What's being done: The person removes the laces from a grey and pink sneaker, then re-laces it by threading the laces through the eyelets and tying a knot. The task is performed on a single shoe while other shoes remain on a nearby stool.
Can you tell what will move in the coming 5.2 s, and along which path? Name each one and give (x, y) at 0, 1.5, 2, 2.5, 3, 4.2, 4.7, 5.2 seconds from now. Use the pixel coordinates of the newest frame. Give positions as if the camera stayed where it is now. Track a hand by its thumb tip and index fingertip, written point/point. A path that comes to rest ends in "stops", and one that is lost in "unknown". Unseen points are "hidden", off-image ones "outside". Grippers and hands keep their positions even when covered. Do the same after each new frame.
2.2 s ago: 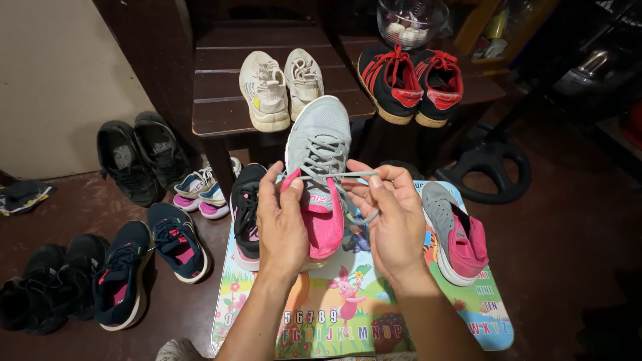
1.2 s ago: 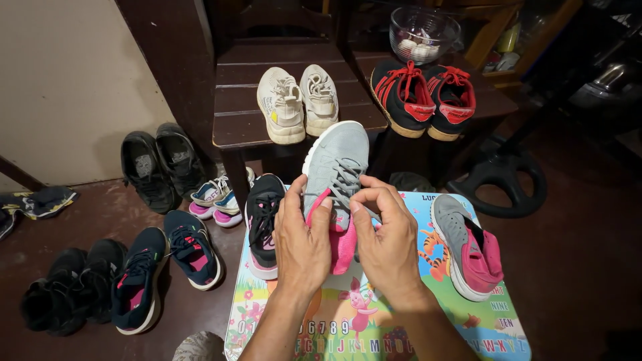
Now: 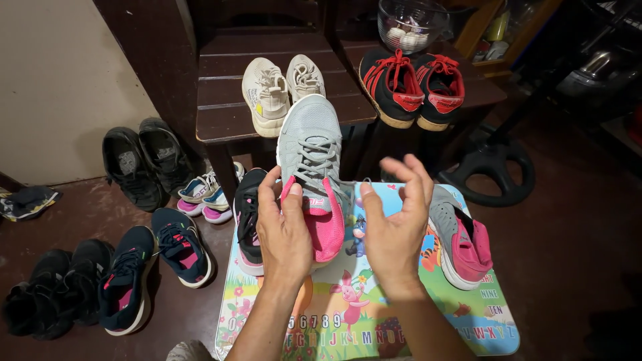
grey and pink sneaker: (312, 178) (313, 184) (320, 186) (324, 180) (330, 183) (315, 184) (316, 185) (310, 183)
grey shoelace: (317, 162) (316, 171) (319, 171) (329, 168) (331, 169) (318, 168) (317, 174) (312, 167)
left hand: (292, 187)/(281, 169) (332, 199)/(324, 192) (283, 182)/(280, 183) (343, 202)/(332, 183) (323, 194)/(322, 187) (332, 198)/(326, 195) (299, 191)/(296, 191) (332, 199)/(326, 192)
right hand: (367, 190)/(386, 168) (346, 199)/(352, 199) (356, 196)/(361, 198) (357, 194)/(363, 194) (361, 193)/(368, 193) (347, 199)/(353, 197) (354, 196)/(360, 196) (346, 198)/(352, 195)

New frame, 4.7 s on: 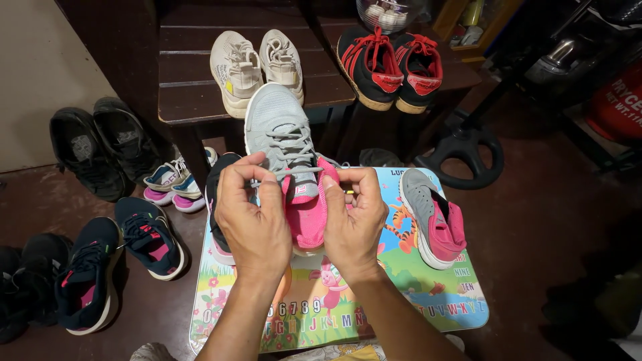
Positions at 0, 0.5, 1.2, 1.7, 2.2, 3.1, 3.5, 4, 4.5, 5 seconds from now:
grey and pink sneaker: (289, 167) (282, 166) (290, 165) (287, 166) (304, 161) (294, 155) (305, 158) (310, 157) (292, 177) (286, 179)
grey shoelace: (289, 155) (283, 148) (288, 154) (287, 149) (296, 140) (296, 136) (310, 144) (315, 143) (294, 157) (288, 161)
left hand: (269, 174)/(266, 174) (305, 182)/(299, 174) (281, 182)/(276, 169) (301, 182)/(294, 179) (224, 164)/(227, 168) (273, 175)/(267, 151) (269, 179)/(272, 158) (286, 178)/(282, 156) (298, 195)/(295, 164) (303, 187)/(296, 174)
right hand: (328, 179)/(334, 178) (319, 181)/(326, 178) (324, 178)/(332, 175) (317, 181)/(325, 178) (343, 169)/(350, 171) (327, 179)/(334, 171) (339, 172)/(345, 178) (346, 169)/(352, 174) (321, 180)/(328, 182) (313, 183)/(321, 183)

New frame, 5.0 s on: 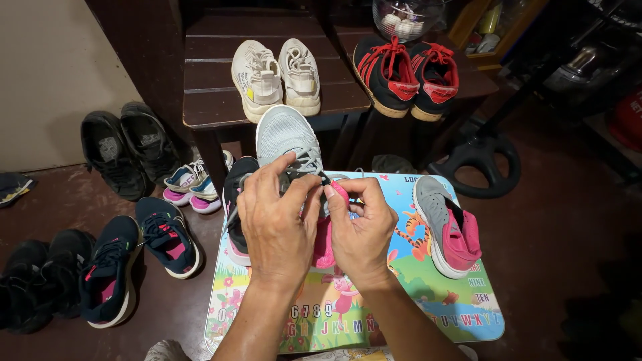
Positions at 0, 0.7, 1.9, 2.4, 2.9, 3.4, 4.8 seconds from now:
left hand: (320, 191)/(313, 178) (306, 187)/(298, 184) (323, 196)/(316, 179) (283, 175)/(282, 172) (286, 187)/(269, 166) (313, 192)/(307, 183) (318, 193)/(311, 174)
right hand: (330, 187)/(337, 188) (337, 187)/(345, 188) (334, 185)/(341, 186) (343, 182)/(349, 184) (337, 182)/(343, 187) (325, 188)/(331, 189) (329, 184)/(337, 187)

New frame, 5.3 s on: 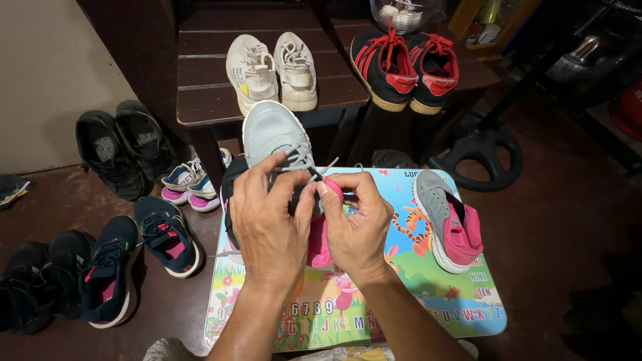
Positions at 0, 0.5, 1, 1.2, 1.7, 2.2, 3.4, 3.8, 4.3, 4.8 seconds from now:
grey and pink sneaker: (293, 180) (305, 177) (319, 174) (320, 174) (318, 177) (351, 174) (331, 180) (324, 177) stops
grey shoelace: (299, 163) (299, 160) (315, 157) (318, 157) (316, 161) (353, 161) (339, 167) (331, 166) stops
left hand: (312, 188)/(303, 177) (277, 176)/(270, 176) (224, 171)/(180, 189) (302, 181)/(233, 156) (324, 190)/(273, 164) (345, 195)/(304, 149) (326, 198)/(289, 157) (318, 196)/(281, 156) (314, 193)/(282, 155) (322, 192)/(282, 156)
right hand: (324, 184)/(330, 183) (340, 175)/(346, 177) (353, 170)/(362, 175) (354, 172)/(362, 177) (348, 180)/(357, 182) (379, 190)/(389, 178) (340, 196)/(341, 182) (335, 192)/(339, 183) (367, 177)/(377, 162) (333, 195)/(333, 175)

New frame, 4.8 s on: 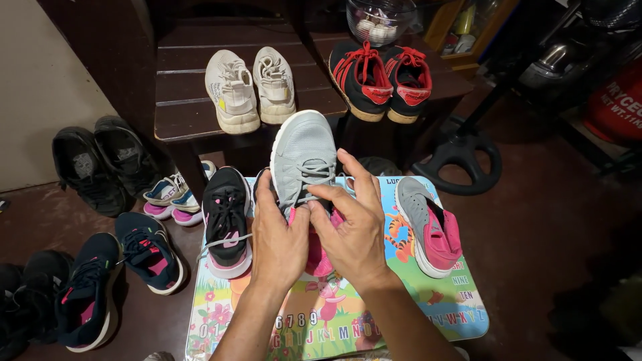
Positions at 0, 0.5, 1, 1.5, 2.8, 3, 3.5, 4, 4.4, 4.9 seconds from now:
left hand: (304, 204)/(264, 169) (298, 201)/(263, 170) (297, 202)/(265, 171) (297, 202)/(264, 171) (298, 205)/(260, 171) (299, 204)/(265, 174) (296, 201)/(265, 173) (294, 208)/(250, 175) stops
right hand: (314, 206)/(313, 187) (314, 202)/(311, 189) (349, 183)/(357, 163) (305, 204)/(306, 190) (310, 206)/(304, 192) (312, 198)/(313, 190) (356, 181)/(354, 181) (312, 218)/(311, 184) (303, 206)/(304, 191) (307, 199)/(310, 196)

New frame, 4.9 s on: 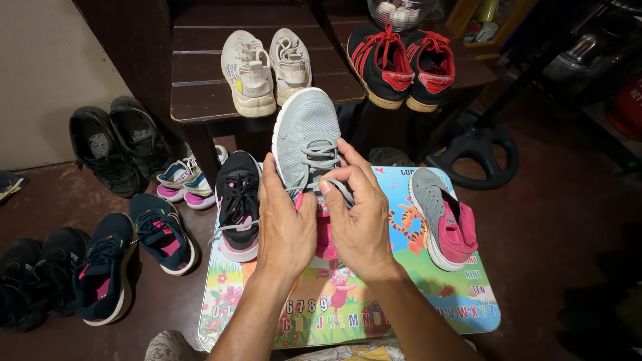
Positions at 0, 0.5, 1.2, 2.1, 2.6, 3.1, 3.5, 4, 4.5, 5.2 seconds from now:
grey and pink sneaker: (312, 173) (311, 174) (289, 171) (309, 173) (318, 180) (306, 186) (307, 185) (314, 182) (303, 185) (324, 175)
grey shoelace: (319, 165) (336, 163) (321, 160) (312, 157) (317, 159) (308, 162) (306, 161) (302, 160) (303, 162) (300, 157)
left hand: (309, 194)/(265, 158) (294, 191)/(263, 155) (280, 184)/(244, 160) (302, 184)/(264, 156) (303, 189)/(257, 139) (319, 185)/(312, 170) (307, 175)/(302, 172) (273, 174)/(254, 154) (322, 189)/(314, 172) (257, 177)/(250, 177)
right hand: (324, 184)/(327, 181) (382, 159)/(381, 152) (446, 172)/(451, 165) (339, 178)/(346, 180) (344, 179)/(351, 181) (333, 184)/(341, 183) (339, 180)/(345, 182) (348, 176)/(353, 179) (334, 183)/(341, 182) (362, 170)/(368, 173)

